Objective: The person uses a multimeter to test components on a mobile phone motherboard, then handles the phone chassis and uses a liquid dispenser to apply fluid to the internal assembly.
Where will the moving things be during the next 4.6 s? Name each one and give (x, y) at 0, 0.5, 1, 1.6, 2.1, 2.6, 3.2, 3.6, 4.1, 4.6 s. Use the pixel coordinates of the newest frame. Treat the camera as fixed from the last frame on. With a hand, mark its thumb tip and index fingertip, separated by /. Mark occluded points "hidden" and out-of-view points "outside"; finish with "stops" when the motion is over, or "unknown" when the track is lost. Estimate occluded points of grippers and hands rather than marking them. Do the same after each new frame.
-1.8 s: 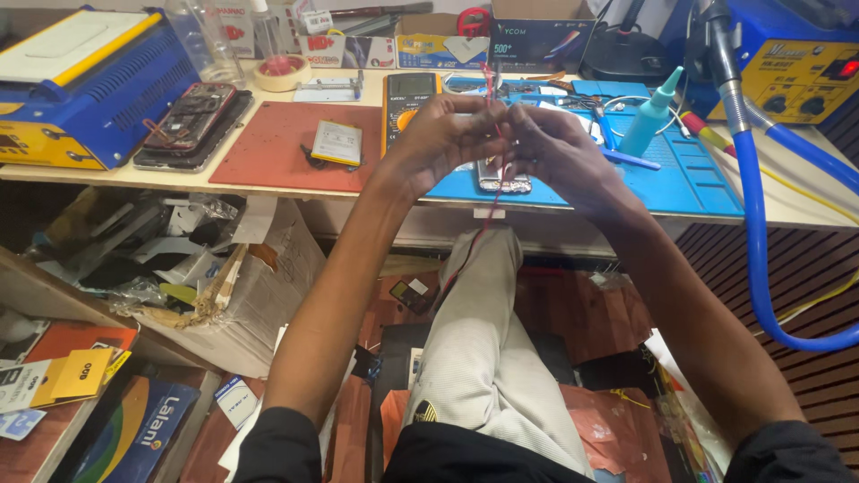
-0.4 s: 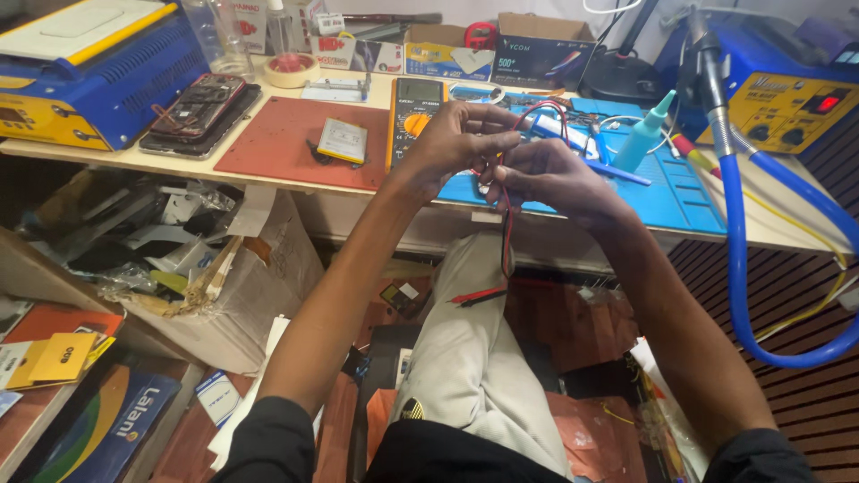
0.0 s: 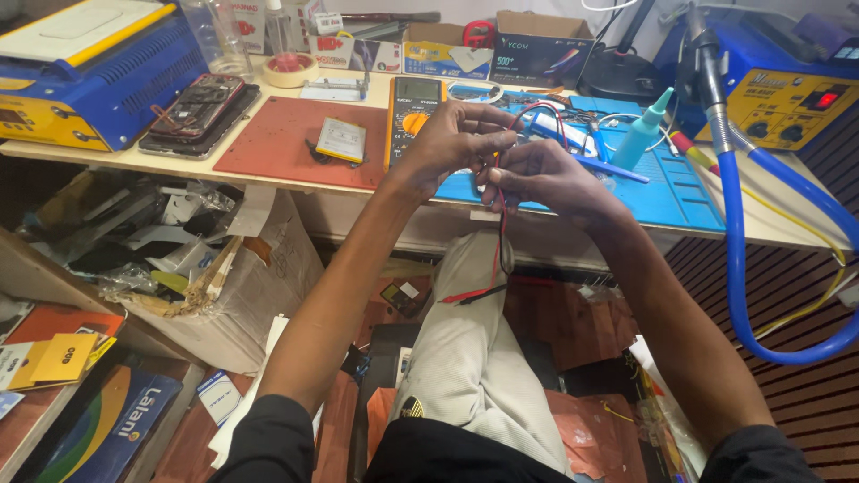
red multimeter probe with lead: (467, 295) (462, 296) (466, 296) (458, 294) (464, 300) (495, 288) (477, 296) (442, 293) (485, 251) (481, 181)
black multimeter probe with lead: (483, 294) (483, 293) (487, 291) (476, 284) (478, 296) (505, 258) (454, 251) (449, 265) (517, 242) (502, 181)
left hand: (511, 139)/(517, 128) (510, 140)/(515, 130) (509, 138)/(513, 129) (500, 125)/(503, 113) (488, 114)/(491, 104) (483, 112)/(492, 131) (365, 140)/(375, 162) (372, 147)/(375, 165) (524, 200)/(526, 212) (473, 84)/(488, 107)
right hand: (493, 175)/(481, 177) (489, 181)/(479, 184) (489, 181)/(477, 183) (483, 185)/(473, 186) (492, 218)/(482, 218) (496, 170)/(478, 158) (391, 210)/(372, 214) (395, 212)/(379, 214) (521, 122)/(503, 121) (507, 171)/(484, 161)

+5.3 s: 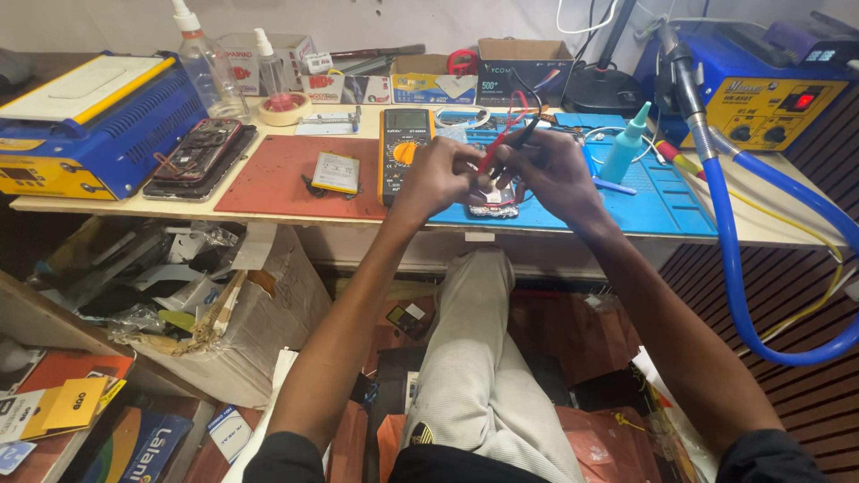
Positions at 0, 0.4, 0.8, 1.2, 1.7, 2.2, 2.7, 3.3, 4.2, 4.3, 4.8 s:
red multimeter probe with lead: (489, 157) (458, 165) (454, 159) (456, 161) (455, 166) (455, 167) (455, 167) (454, 167) (455, 168) (455, 169) (464, 169)
black multimeter probe with lead: (519, 141) (516, 164) (523, 152) (521, 161) stops
left hand: (474, 178)/(487, 160) (474, 189)/(467, 184) (478, 178)/(466, 175) (475, 182)/(466, 177) (474, 183)/(461, 179) (473, 185)/(458, 175) (473, 185)/(461, 178) (474, 185)/(460, 178) (475, 186)/(460, 177) (474, 186)/(461, 177) (485, 188)/(473, 183)
right hand: (501, 156)/(493, 153) (504, 182)/(504, 187) (508, 164)/(504, 172) (504, 184)/(501, 178) (503, 189)/(502, 180) stops

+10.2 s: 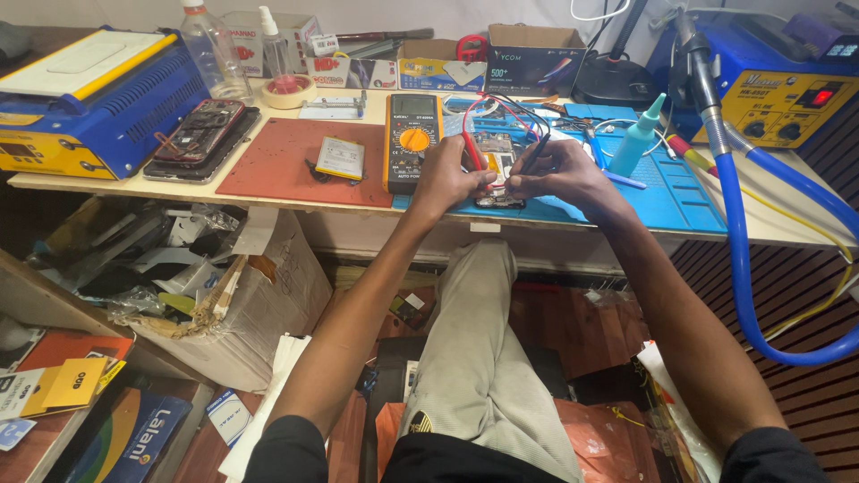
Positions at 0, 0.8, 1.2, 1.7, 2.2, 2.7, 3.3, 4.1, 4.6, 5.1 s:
left hand: (494, 176)/(476, 164) (494, 177)/(476, 165) (493, 177)/(476, 165) (494, 176)/(478, 165) (484, 170)/(476, 164) stops

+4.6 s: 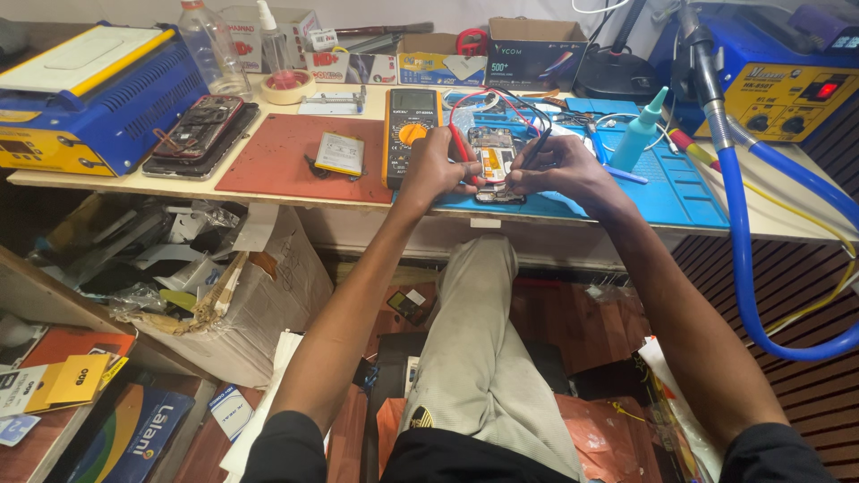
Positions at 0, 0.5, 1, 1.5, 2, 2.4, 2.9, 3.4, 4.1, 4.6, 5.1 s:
red multimeter probe with lead: (460, 145) (461, 145) (461, 146) (460, 146) (460, 146) (459, 147) (461, 146) (466, 126) (437, 278) (448, 244) (436, 258)
black multimeter probe with lead: (536, 148) (537, 149) (535, 148) (536, 148) (534, 148) (534, 147) (534, 148) (500, 150) (451, 262) (408, 257) (416, 252)
left hand: (479, 163)/(468, 157) (480, 165)/(468, 159) (480, 167)/(469, 160) (480, 166)/(470, 158) (480, 166)/(469, 158) (479, 165)/(468, 158) (480, 165)/(468, 159) (472, 144)/(470, 137) (471, 191)/(466, 110) (428, 186)/(458, 179) (476, 170)/(472, 155)
right hand: (514, 179)/(515, 169) (514, 179)/(515, 170) (512, 178)/(514, 170) (513, 178)/(514, 169) (512, 177)/(513, 169) (512, 179)/(513, 168) (512, 178)/(513, 168) (512, 179)/(493, 156) (542, 131)/(542, 134) (525, 167)/(531, 160) (514, 172)/(520, 165)

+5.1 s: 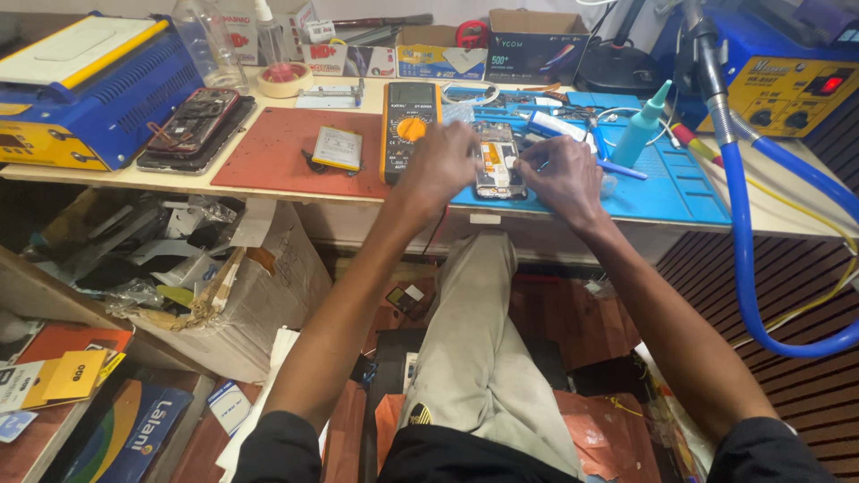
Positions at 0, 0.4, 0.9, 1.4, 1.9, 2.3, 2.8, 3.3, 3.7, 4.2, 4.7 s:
black multimeter probe with lead: (420, 246) (426, 243) (435, 238) (435, 238) (435, 238) (435, 238) (435, 238) (435, 238) (435, 238) (435, 238) hidden
opened phone chassis: (497, 161) (498, 154) (489, 132) (464, 127) (459, 130) (472, 144) (472, 150) (481, 154) (475, 147) (475, 152) (484, 164)
left hand: (481, 163)/(476, 148) (499, 192)/(482, 162) (500, 125)/(477, 105) (476, 132)/(464, 104) (462, 96)/(473, 98) (480, 113)/(489, 116) (494, 125)/(502, 111) (504, 130)/(504, 114) (496, 121)/(493, 103) (490, 132)/(503, 110) (518, 136)/(512, 119)
right hand: (519, 166)/(525, 159) (523, 157)/(526, 138) (528, 144)/(538, 116) (514, 156)/(520, 147) (526, 176)/(519, 163) (553, 134)/(546, 134) (544, 166)/(541, 172) (506, 164)/(512, 135) (512, 202)/(510, 155) (560, 183)/(545, 174) (539, 162)/(525, 135)

